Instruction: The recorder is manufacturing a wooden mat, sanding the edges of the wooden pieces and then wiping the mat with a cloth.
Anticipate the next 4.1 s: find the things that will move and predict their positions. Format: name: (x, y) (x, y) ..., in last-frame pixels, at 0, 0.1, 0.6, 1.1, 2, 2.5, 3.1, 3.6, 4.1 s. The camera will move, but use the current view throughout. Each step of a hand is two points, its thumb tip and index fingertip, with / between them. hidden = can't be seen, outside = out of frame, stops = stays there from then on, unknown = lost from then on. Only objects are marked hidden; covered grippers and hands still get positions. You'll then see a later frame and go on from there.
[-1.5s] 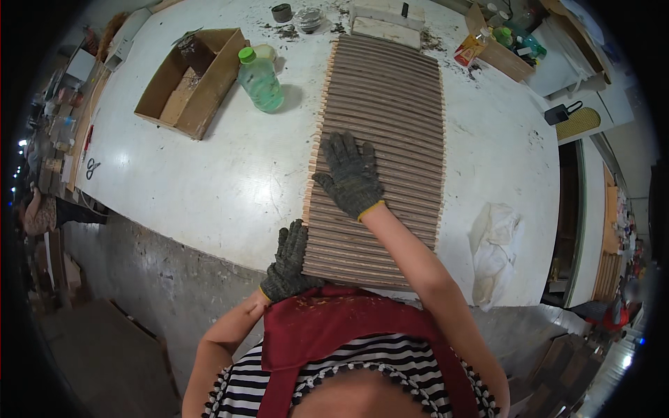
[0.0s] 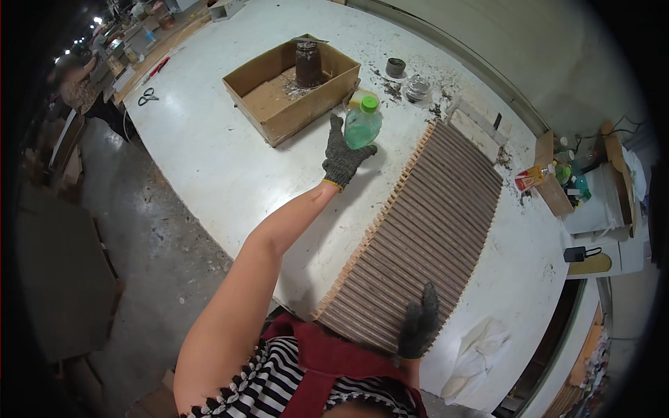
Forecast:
green plastic bottle: (362, 123) (364, 121) (341, 139) (336, 153) (353, 159) (415, 118) (402, 103) (409, 97) (409, 97)
open cardboard box: (291, 91) (291, 91) (291, 91) (291, 91) (290, 85) (273, 97) (264, 124) (267, 121) (272, 114)
metal putty blade: (309, 40) (309, 40) (309, 40) (309, 40) (310, 40) (292, 50) (286, 75) (290, 74) (296, 68)
dark stained cup: (308, 65) (308, 65) (308, 65) (308, 65) (307, 63) (290, 75) (285, 100) (287, 99) (293, 93)
left hand: (375, 151)/(333, 116) (375, 146)/(346, 114) (348, 157)/(329, 128) (299, 161)/(286, 129) (283, 130)/(290, 110) (254, 149)/(264, 127) (234, 191)/(245, 168) (236, 190)/(247, 167) (244, 176)/(255, 155)
right hand: (414, 305)/(428, 288) (414, 307)/(428, 290) (417, 316)/(431, 301) (392, 266)/(404, 242) (357, 149)/(371, 139) (421, 98)/(435, 98) (397, 101)/(412, 87) (367, 96)/(373, 78) (370, 107)/(376, 88)

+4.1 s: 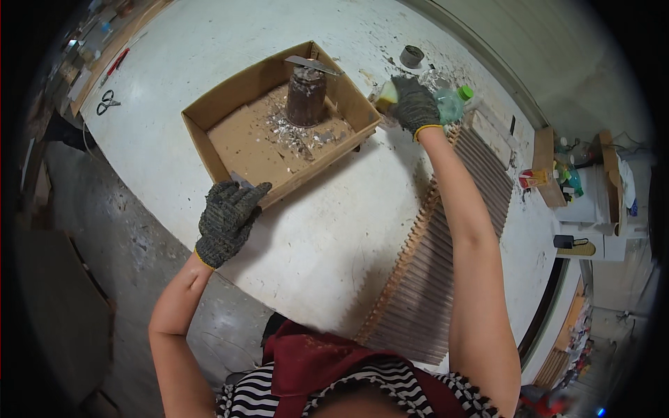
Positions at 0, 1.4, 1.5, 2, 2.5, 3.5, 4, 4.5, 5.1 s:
yellow sponge with gray paste: (388, 97) (269, 171) (252, 169) (228, 189) (238, 202) (295, 129) (301, 130) (300, 130) (297, 122)
metal putty blade: (313, 65) (311, 64) (311, 64) (315, 42) (226, 96) (314, 83) (314, 85) (315, 79) (327, 91)
dark stained cup: (306, 96) (301, 97) (301, 97) (304, 88) (234, 129) (233, 121) stops
left hand: (255, 210)/(267, 185) (285, 194)/(257, 154) (264, 191)/(236, 154) (247, 210)/(211, 172) (255, 227)/(218, 187) (305, 147)/(286, 116) (311, 147)/(294, 120) (306, 148)/(292, 118) (306, 141)/(289, 114)
right hand: (389, 106)/(395, 83) (348, 152)/(349, 125) (341, 92)/(350, 62) (303, 61)/(321, 40) (226, 109)/(242, 88) (328, 78)/(330, 72) (319, 79)/(325, 76) (316, 77)/(324, 74) (345, 98)/(339, 91)

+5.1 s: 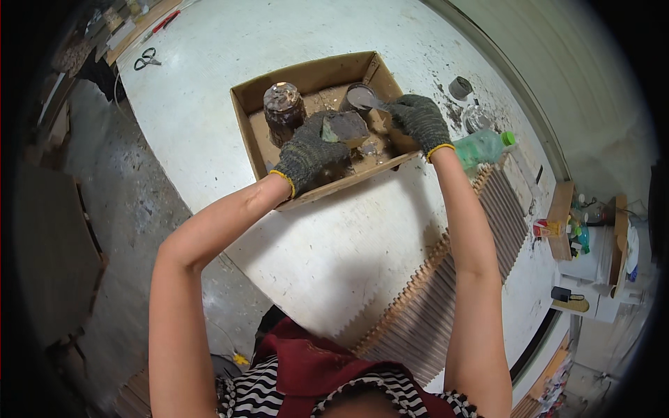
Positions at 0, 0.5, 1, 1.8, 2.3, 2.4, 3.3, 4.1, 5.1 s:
yellow sponge with gray paste: (345, 129) (351, 121) (356, 121) (354, 115) (361, 116) (360, 114) (343, 121) (345, 119) (358, 116)
metal putty blade: (378, 104) (385, 94) (387, 119) (378, 122) (394, 117) (400, 114) (373, 97) (388, 101) (359, 126)
left hand: (350, 150)/(337, 119) (354, 139)/(340, 113) (358, 143)/(343, 109) (360, 139)/(350, 110) (359, 130)/(351, 99) (359, 127)/(350, 97) (348, 138)/(330, 114) (350, 137)/(336, 118) (356, 133)/(343, 107)
right hand: (394, 115)/(389, 107) (400, 111)/(398, 105) (403, 136)/(398, 132) (407, 157)/(395, 138) (412, 136)/(407, 129) (415, 136)/(412, 128) (387, 98)/(389, 98) (404, 116)/(401, 114) (388, 142)/(384, 133)

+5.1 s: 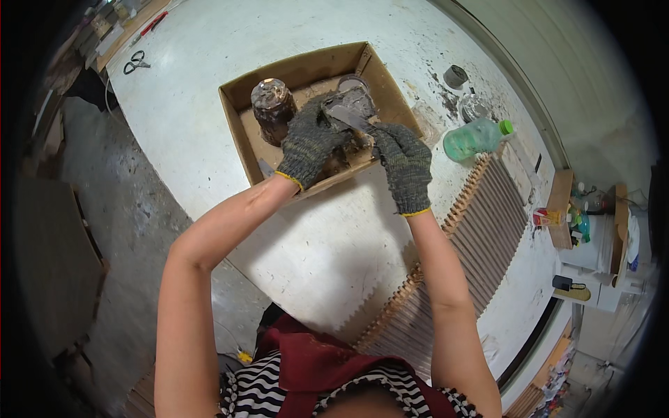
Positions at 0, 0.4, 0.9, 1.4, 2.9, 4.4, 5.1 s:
metal putty blade: (351, 119) (377, 103) (382, 102) (396, 105) (391, 102) (388, 116) (398, 111)
right hand: (382, 134)/(378, 125) (398, 126)/(394, 118) (403, 122)/(397, 114) (415, 124)/(411, 117) (415, 118)/(411, 111) (410, 132)/(408, 123) (421, 128)/(417, 122)

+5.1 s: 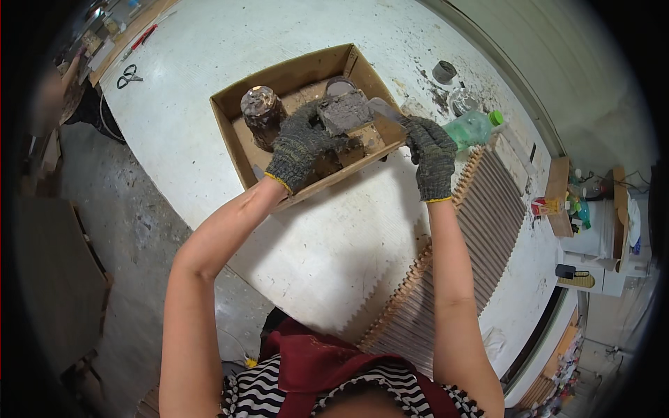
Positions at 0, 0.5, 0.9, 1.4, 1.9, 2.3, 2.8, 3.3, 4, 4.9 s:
yellow sponge with gray paste: (345, 113) (348, 116) (350, 119) (349, 116) (346, 116) (351, 119) (349, 119) (331, 113) (326, 127) (229, 210)
metal putty blade: (387, 110) (387, 105) (367, 120) (369, 125) (387, 115) (375, 125) (383, 111) (355, 135) (333, 147) (232, 65)
left hand: (342, 132)/(332, 104) (343, 133)/(334, 101) (343, 129)/(336, 100) (346, 132)/(336, 102) (346, 132)/(338, 105) (351, 137)/(340, 106) (348, 135)/(337, 106) (335, 134)/(332, 113) (323, 155)/(311, 113) (233, 229)/(220, 192)
right hand: (411, 125)/(407, 119) (406, 120)/(400, 115) (390, 129)/(385, 124) (391, 131)/(387, 124) (408, 129)/(407, 119) (393, 132)/(392, 123) (403, 130)/(400, 122) (389, 167)/(374, 143) (382, 134)/(374, 127) (259, 68)/(258, 58)

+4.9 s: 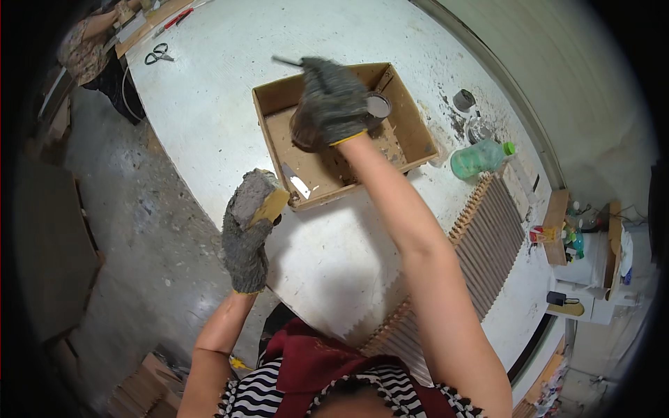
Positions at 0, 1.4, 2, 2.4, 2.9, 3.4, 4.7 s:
yellow sponge with gray paste: (261, 201) (297, 212) (383, 248) (414, 319) (471, 372) (462, 365) (396, 372)
metal putty blade: (289, 62) (387, 83) (391, 86) stops
dark stained cup: (306, 127) (373, 111) (379, 110) (379, 110) (379, 110) (379, 110) hidden
left hand: (266, 219)/(252, 182) (307, 243)/(287, 194) (382, 279)/(377, 228) (400, 349)/(406, 301) (368, 354)/(393, 329) (369, 354)/(387, 325) (363, 350)/(379, 325)
right hand: (309, 70)/(309, 61) (409, 92)/(402, 92) (396, 276)/(404, 234) (416, 331)/(425, 309) (476, 381)/(476, 365) (457, 371)/(473, 357) (403, 375)/(411, 362)

